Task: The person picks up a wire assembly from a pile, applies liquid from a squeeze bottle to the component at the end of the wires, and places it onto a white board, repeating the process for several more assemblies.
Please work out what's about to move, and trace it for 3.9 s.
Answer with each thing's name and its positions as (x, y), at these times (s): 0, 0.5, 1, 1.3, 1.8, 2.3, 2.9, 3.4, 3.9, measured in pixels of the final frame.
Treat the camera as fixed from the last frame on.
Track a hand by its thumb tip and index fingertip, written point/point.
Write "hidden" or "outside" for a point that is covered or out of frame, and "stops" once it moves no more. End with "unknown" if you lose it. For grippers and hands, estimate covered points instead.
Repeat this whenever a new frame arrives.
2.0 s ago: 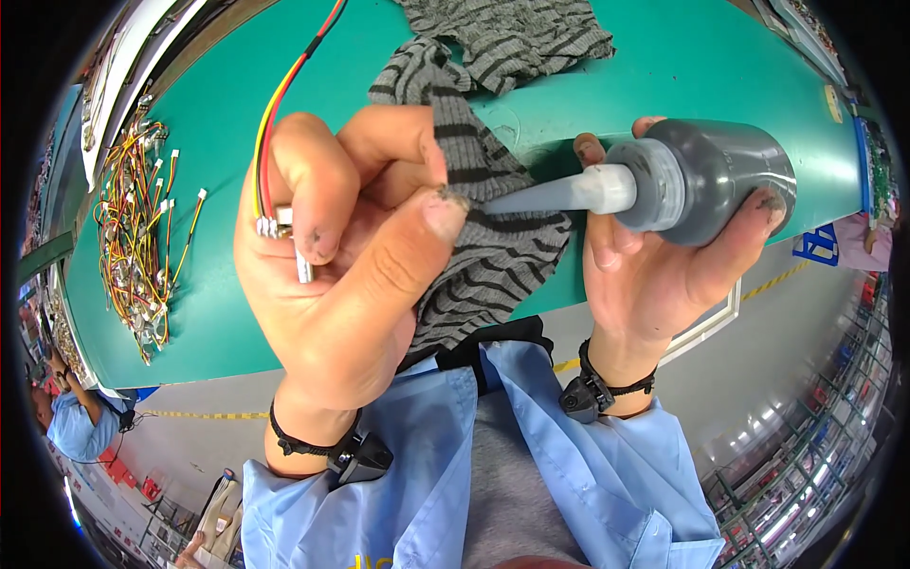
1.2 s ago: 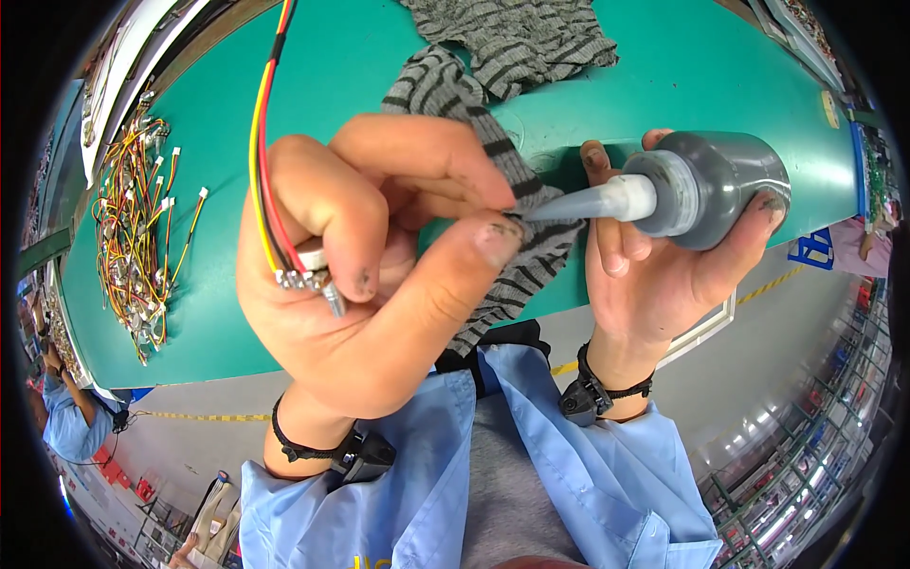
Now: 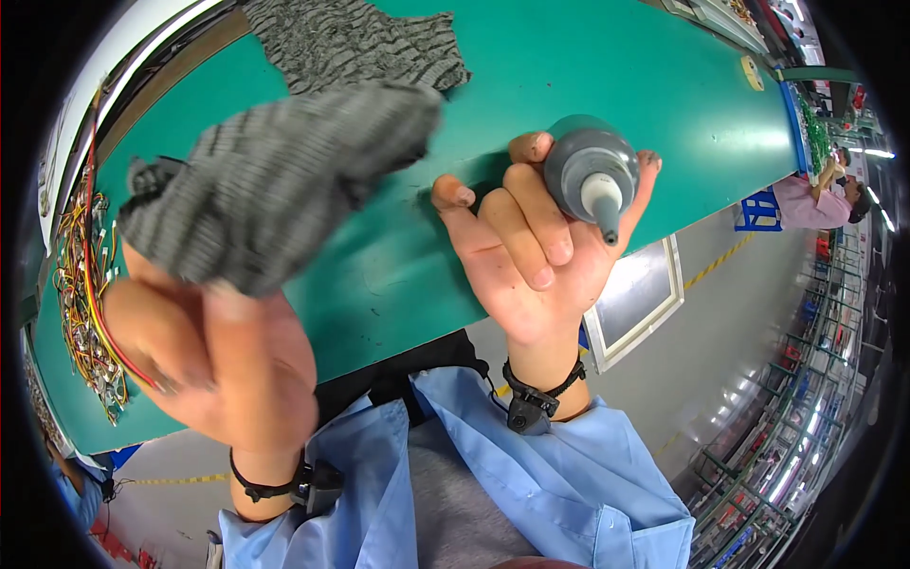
squeeze bottle of dark liquid: (591, 171) (556, 190) (546, 185) (551, 186) (566, 175) (489, 260) (354, 304) (388, 389) (390, 386)
gray striped cloth: (277, 178) (323, 223) (340, 206) (373, 229) (350, 82) stops
wire assembly with potentiometer: (88, 242) (118, 280) (178, 198) (143, 194) (157, 190) (174, 216) (180, 187) (206, 236) (218, 237)
left hand: (234, 283)/(196, 354) (365, 308)/(277, 392) (376, 321)/(275, 362) (349, 309)/(255, 365) (229, 231)/(195, 262) (236, 327)/(235, 281) (240, 339)/(234, 289) (244, 345)/(235, 300) (252, 358)/(240, 316)
right hand: (654, 165)/(539, 137) (652, 182)/(494, 146) (637, 161)/(490, 164) (637, 159)/(499, 169) (638, 158)/(519, 163) (631, 275)/(434, 178) (448, 444)/(322, 174) (400, 505)/(410, 280) (403, 510)/(398, 303)

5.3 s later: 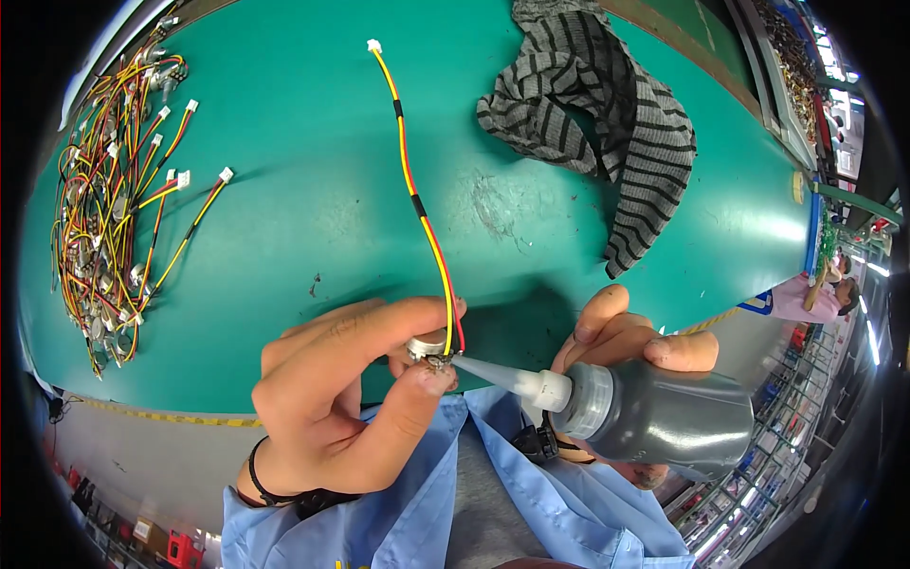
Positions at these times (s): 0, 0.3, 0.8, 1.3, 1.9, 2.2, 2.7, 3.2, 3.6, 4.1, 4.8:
squeeze bottle of dark liquid: (651, 413) (656, 418) (650, 417) (648, 416) (714, 322) (715, 335) (707, 306) (738, 335) (739, 337) (746, 337) (741, 308)
wire assembly with potentiometer: (418, 206) (415, 206) (403, 206) (395, 209) (400, 190) (307, 142) hidden hidden hidden hidden hidden
left hand: (429, 366)/(435, 302) (423, 367)/(430, 308) (416, 366)/(429, 310) (405, 371)/(421, 310) (393, 368)/(415, 285) (293, 369)/(291, 294) unknown
right hand: (631, 498)/(664, 346) (621, 511)/(662, 357) (619, 520)/(658, 359) (590, 508)/(663, 349) (751, 392)/(705, 280) (752, 374)/(708, 299) (740, 336)/(696, 271) (752, 357)/(732, 300) (756, 359)/(735, 312) (769, 353)/(741, 306) (763, 335)/(736, 301)

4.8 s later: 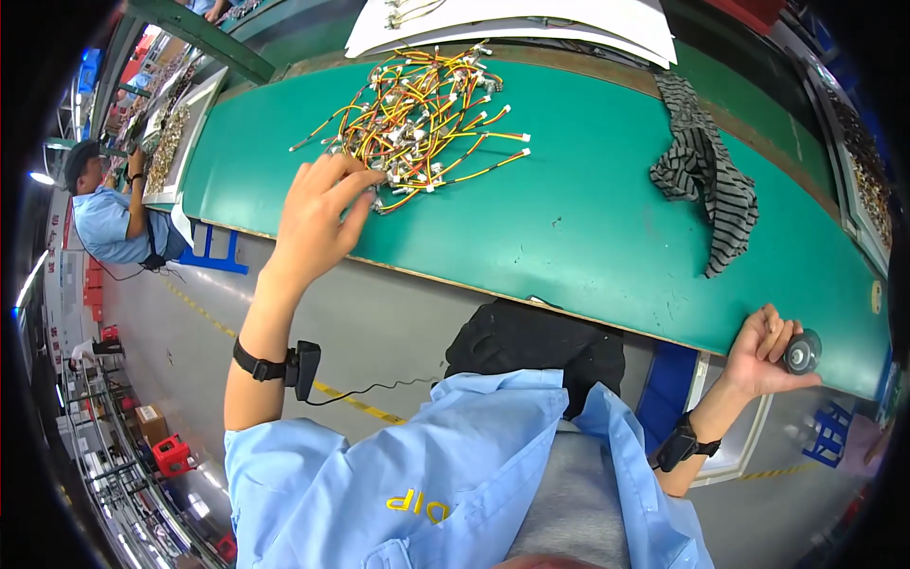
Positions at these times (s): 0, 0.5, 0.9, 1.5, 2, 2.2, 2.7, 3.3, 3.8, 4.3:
squeeze bottle of dark liquid: (801, 353) (801, 357) (800, 354) (801, 359) (798, 354) (803, 356) (748, 308) (729, 269) (747, 317) (741, 332)
wire assembly with potentiometer: (404, 199) (408, 199) (409, 195) (413, 175) (618, 204) (612, 210) (668, 215) (620, 203) (606, 200) (594, 227)
left hand: (366, 198)/(374, 182) (374, 203)/(376, 186) (402, 201)/(399, 192) (440, 190)/(428, 190) (586, 266)/(597, 248) (578, 270)/(594, 247) (636, 288)/(652, 262) (629, 277)/(638, 249) (625, 265)/(633, 238) (627, 284)/(631, 253)
right hand: (819, 385)/(796, 341) (820, 385)/(797, 339) (820, 379)/(797, 337) (819, 383)/(798, 339) (817, 384)/(796, 336) (820, 386)/(800, 336) (789, 369)/(753, 274) (778, 304)/(721, 229) (777, 370)/(743, 276) (754, 396)/(744, 296)

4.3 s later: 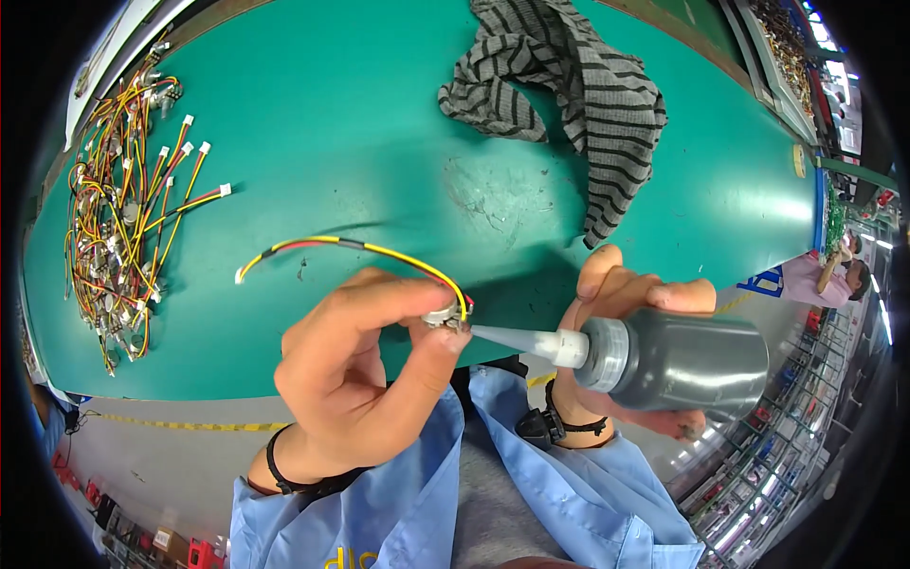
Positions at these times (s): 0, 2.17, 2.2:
right hand: (691, 457)/(667, 298) (674, 466)/(662, 309) (675, 464)/(663, 308)

